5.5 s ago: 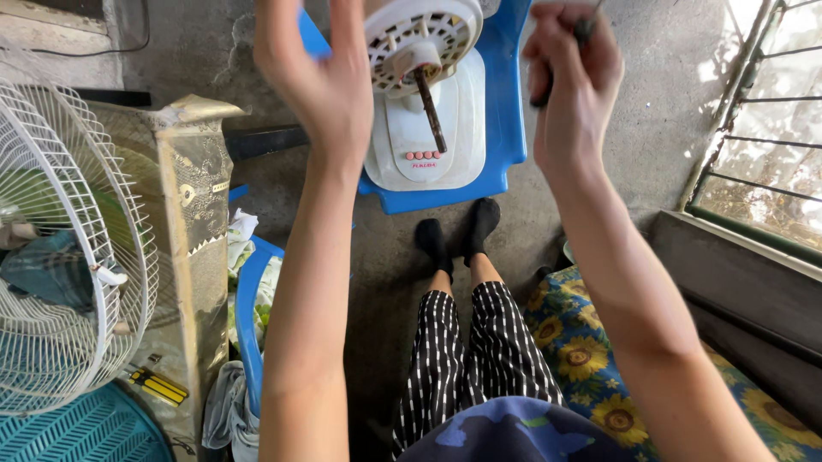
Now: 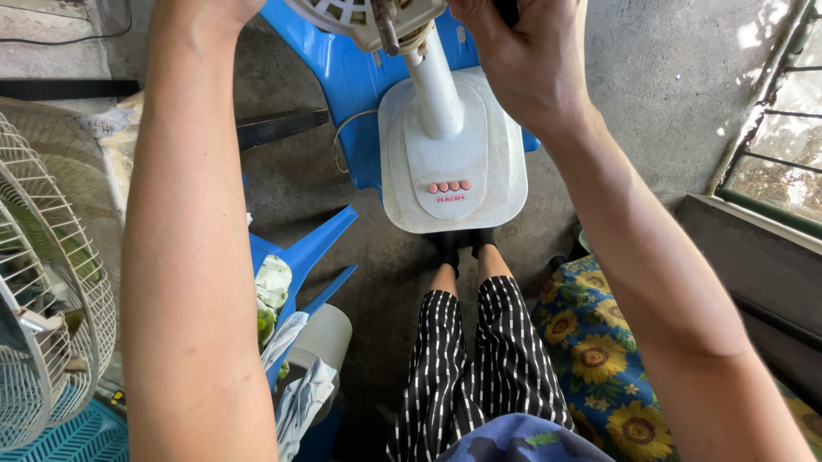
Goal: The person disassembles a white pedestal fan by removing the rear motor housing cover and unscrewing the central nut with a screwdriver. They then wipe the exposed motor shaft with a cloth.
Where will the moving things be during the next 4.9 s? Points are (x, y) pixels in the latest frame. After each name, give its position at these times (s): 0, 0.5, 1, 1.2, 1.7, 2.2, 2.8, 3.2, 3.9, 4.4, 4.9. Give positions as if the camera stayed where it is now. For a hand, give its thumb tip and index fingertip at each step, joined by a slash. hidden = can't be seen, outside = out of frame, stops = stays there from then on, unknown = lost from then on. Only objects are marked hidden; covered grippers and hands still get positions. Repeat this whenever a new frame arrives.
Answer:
white fan body: (437, 90) (432, 84) (408, 104) (406, 104) (400, 106) (403, 103) (401, 104) (401, 114) (400, 120) (399, 116) (393, 111)
black-handled screwdriver: (506, 10) outside (469, 11) (471, 16) (481, 43) (484, 44) (513, 50) (512, 150) (485, 134) (502, 141) (497, 133)
right hand: outside/(462, 9) outside/(485, 1) (451, 11)/(463, 1) (450, 18)/(467, 8) (452, 36)/(478, 42) (455, 29)/(484, 35) (481, 46)/(500, 38) (526, 182)/(522, 120) (506, 179)/(489, 126) (506, 160)/(508, 134) (494, 149)/(506, 131)

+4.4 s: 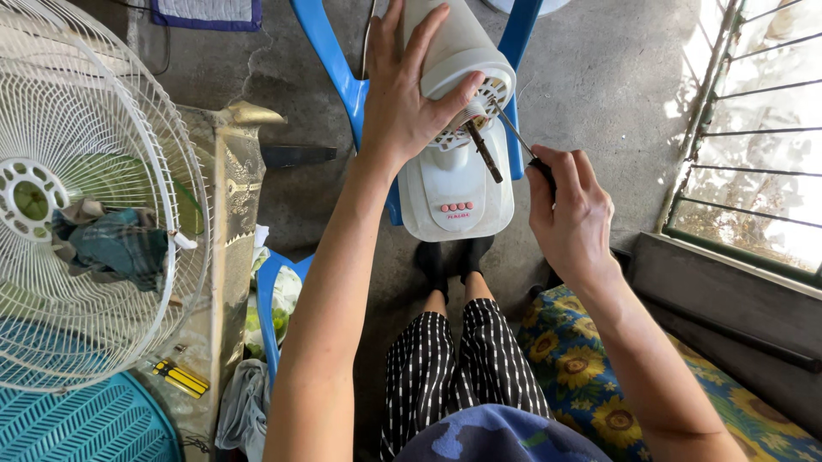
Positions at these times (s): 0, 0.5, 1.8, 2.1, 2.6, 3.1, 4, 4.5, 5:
left hand: (480, 85)/(444, 12) (478, 88)/(438, 12) (480, 92)/(440, 18) (479, 92)/(439, 17) (479, 93)/(437, 18) (479, 97)/(439, 22) stops

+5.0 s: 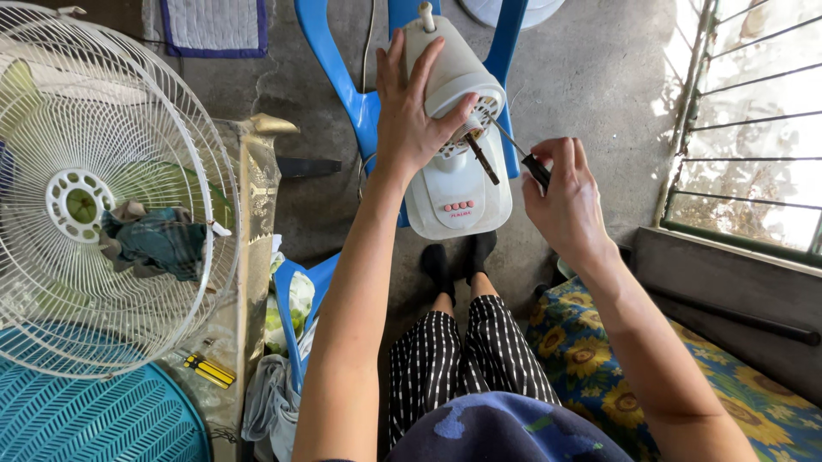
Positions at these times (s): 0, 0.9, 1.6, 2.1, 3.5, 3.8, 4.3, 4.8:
white fan body: (453, 146) (454, 143) (451, 144) (452, 145) (447, 146) (449, 148) (447, 136) (443, 113)
black-handled screwdriver: (525, 157) (521, 157) (516, 154) (510, 164) (507, 162) (504, 166) (558, 113) (508, 81)
left hand: (476, 103)/(438, 41) (475, 103)/(440, 43) (472, 104)/(437, 47) (473, 106)/(439, 50) (470, 112)/(436, 55) (469, 113)/(436, 56) (461, 116)/(394, 65) (438, 90)/(392, 44)
right hand: (525, 169)/(541, 149) (526, 174)/(541, 159) (522, 168)/(536, 166) (512, 172)/(520, 176) (505, 168)/(508, 174) (509, 162)/(496, 181) (538, 122)/(530, 114) (503, 75)/(489, 55)

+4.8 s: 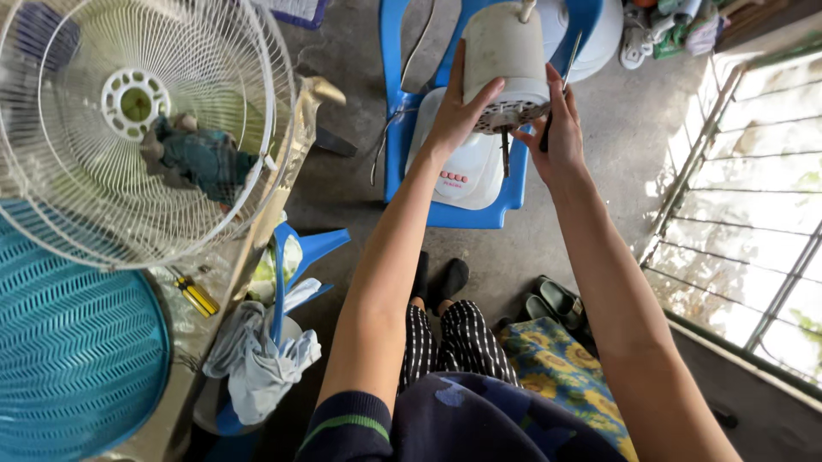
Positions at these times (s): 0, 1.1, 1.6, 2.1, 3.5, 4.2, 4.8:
white fan body: (488, 118) (482, 91) (482, 91) (482, 91) (487, 93) hidden hidden
black-handled screwdriver: (560, 92) (379, 234) (407, 241) (393, 255) (496, 136) (554, 16) (552, 3)
left hand: (499, 89)/(461, 46) (207, 258)/(200, 246) (236, 251)/(230, 244) (304, 273)/(297, 266) (523, 11)/outside unknown
right hand: (558, 85)/(546, 69) (368, 243)/(370, 243) (397, 249)/(403, 245) (386, 267)/(384, 256) (483, 119)/(489, 114) (540, 4)/outside outside

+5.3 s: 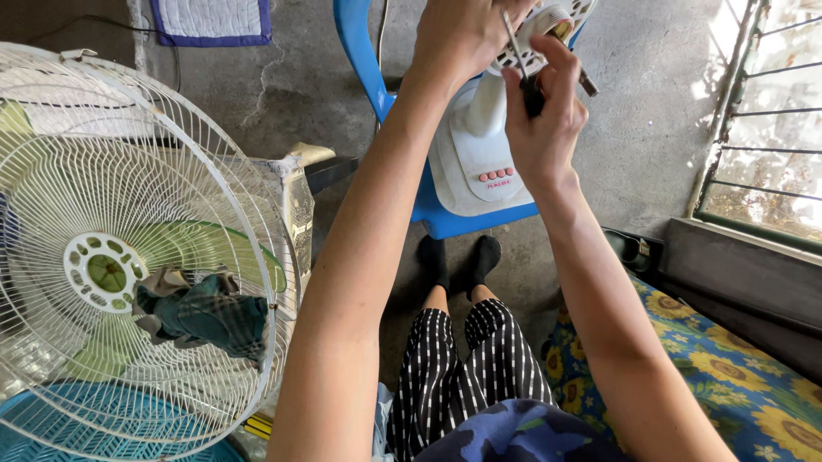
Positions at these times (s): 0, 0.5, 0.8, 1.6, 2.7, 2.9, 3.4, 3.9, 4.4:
black-handled screwdriver: (524, 74) (532, 130) (526, 126) (532, 130) (524, 139) (522, 142) (528, 146) stops
left hand: outside outside (535, 0)/outside unknown
right hand: (510, 69)/(541, 41) (530, 150)/(537, 115) (526, 146)/(531, 110) (531, 144)/(540, 119) (530, 149)/(534, 151) (518, 160)/(539, 151) (526, 164)/(546, 153) (534, 170)/(552, 161) (529, 166)/(543, 161)

